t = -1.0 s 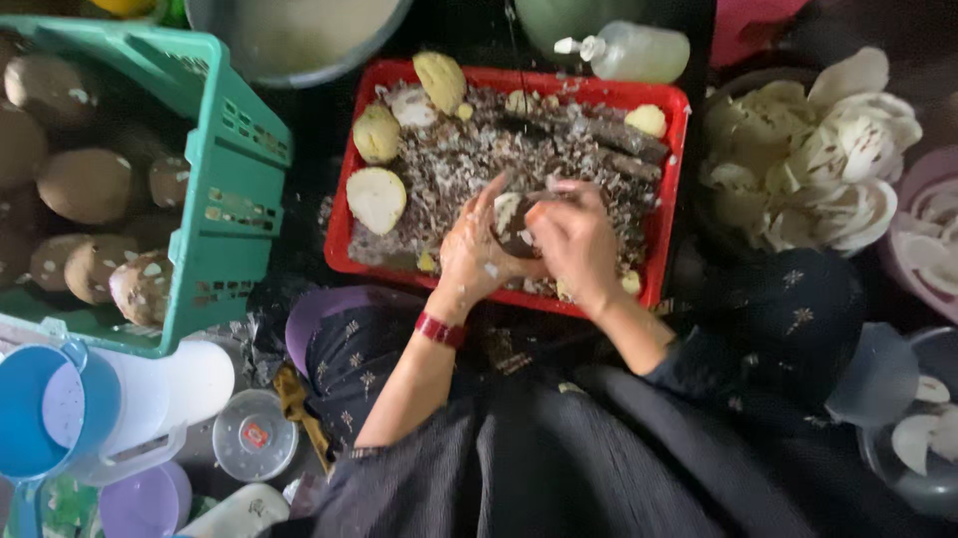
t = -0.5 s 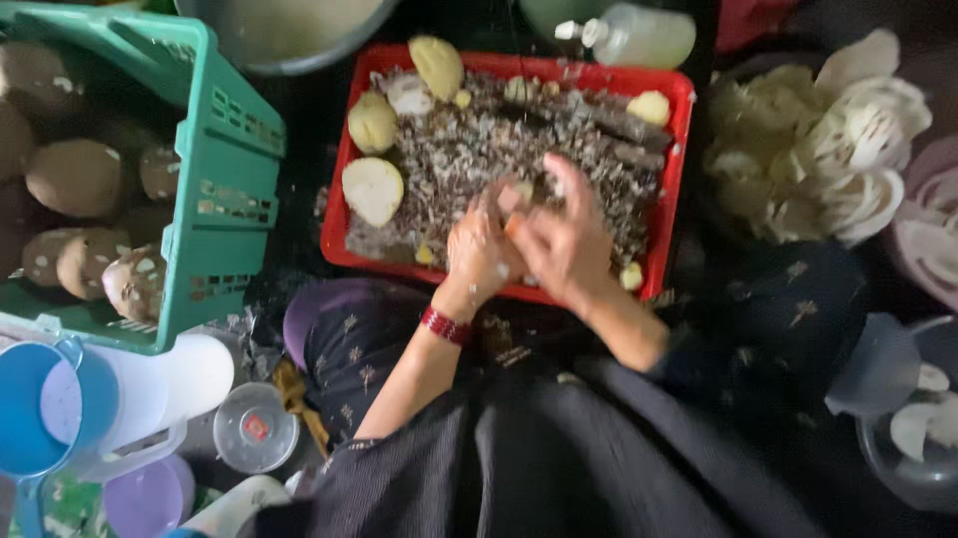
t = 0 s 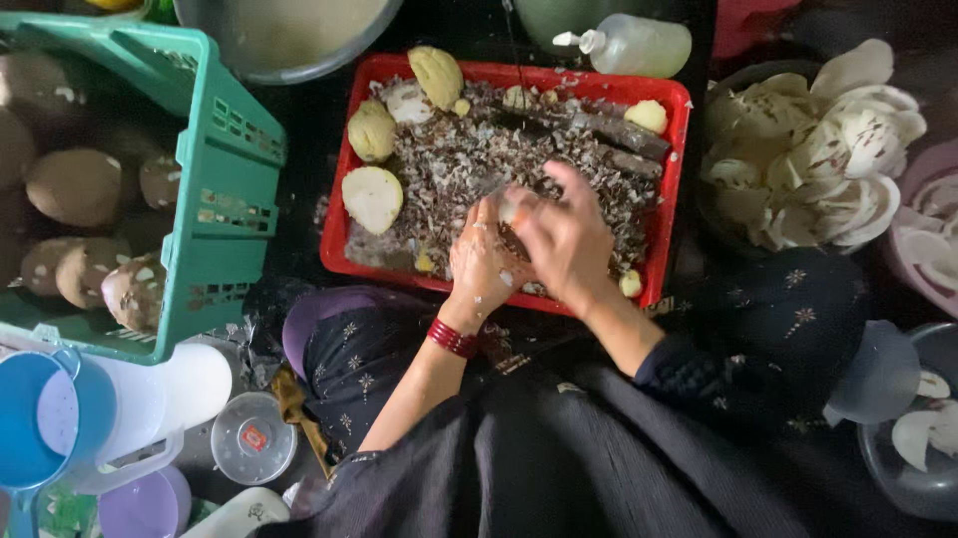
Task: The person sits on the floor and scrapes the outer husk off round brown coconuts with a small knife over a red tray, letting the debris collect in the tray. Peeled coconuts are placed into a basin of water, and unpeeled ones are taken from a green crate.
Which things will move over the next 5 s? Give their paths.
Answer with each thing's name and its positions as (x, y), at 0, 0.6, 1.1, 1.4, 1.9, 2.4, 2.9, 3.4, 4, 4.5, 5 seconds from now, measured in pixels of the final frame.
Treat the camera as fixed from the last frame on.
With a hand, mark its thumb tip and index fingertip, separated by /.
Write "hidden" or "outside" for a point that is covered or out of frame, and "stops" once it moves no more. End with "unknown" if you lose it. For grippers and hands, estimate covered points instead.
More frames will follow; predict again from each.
partly peeled coconut: (512, 227) (522, 225) (517, 212) (509, 216) (537, 211) (537, 214) (512, 228) (542, 216) (536, 222) stops
small knife: (501, 191) (546, 150) (549, 176) (500, 177) (560, 164) (565, 142) (497, 206) (557, 153) (572, 135) (554, 158) (532, 188)
left hand: (541, 256)/(504, 184) (545, 272)/(507, 184) (542, 248)/(513, 175) (543, 253)/(511, 178) (543, 245)/(523, 169) (552, 254)/(521, 172) (550, 236)/(530, 175) (554, 252)/(533, 178) (535, 268)/(526, 190) (549, 273)/(529, 188) (549, 260)/(513, 194)
right hand: (524, 213)/(517, 199) (561, 165)/(539, 167) (533, 181)/(528, 174) (529, 187)/(526, 175) (559, 171)/(548, 176) (566, 172)/(552, 175) (533, 209)/(533, 194) (561, 170)/(552, 175) (582, 162)/(569, 161) (567, 178)/(551, 176) (538, 197)/(528, 191)

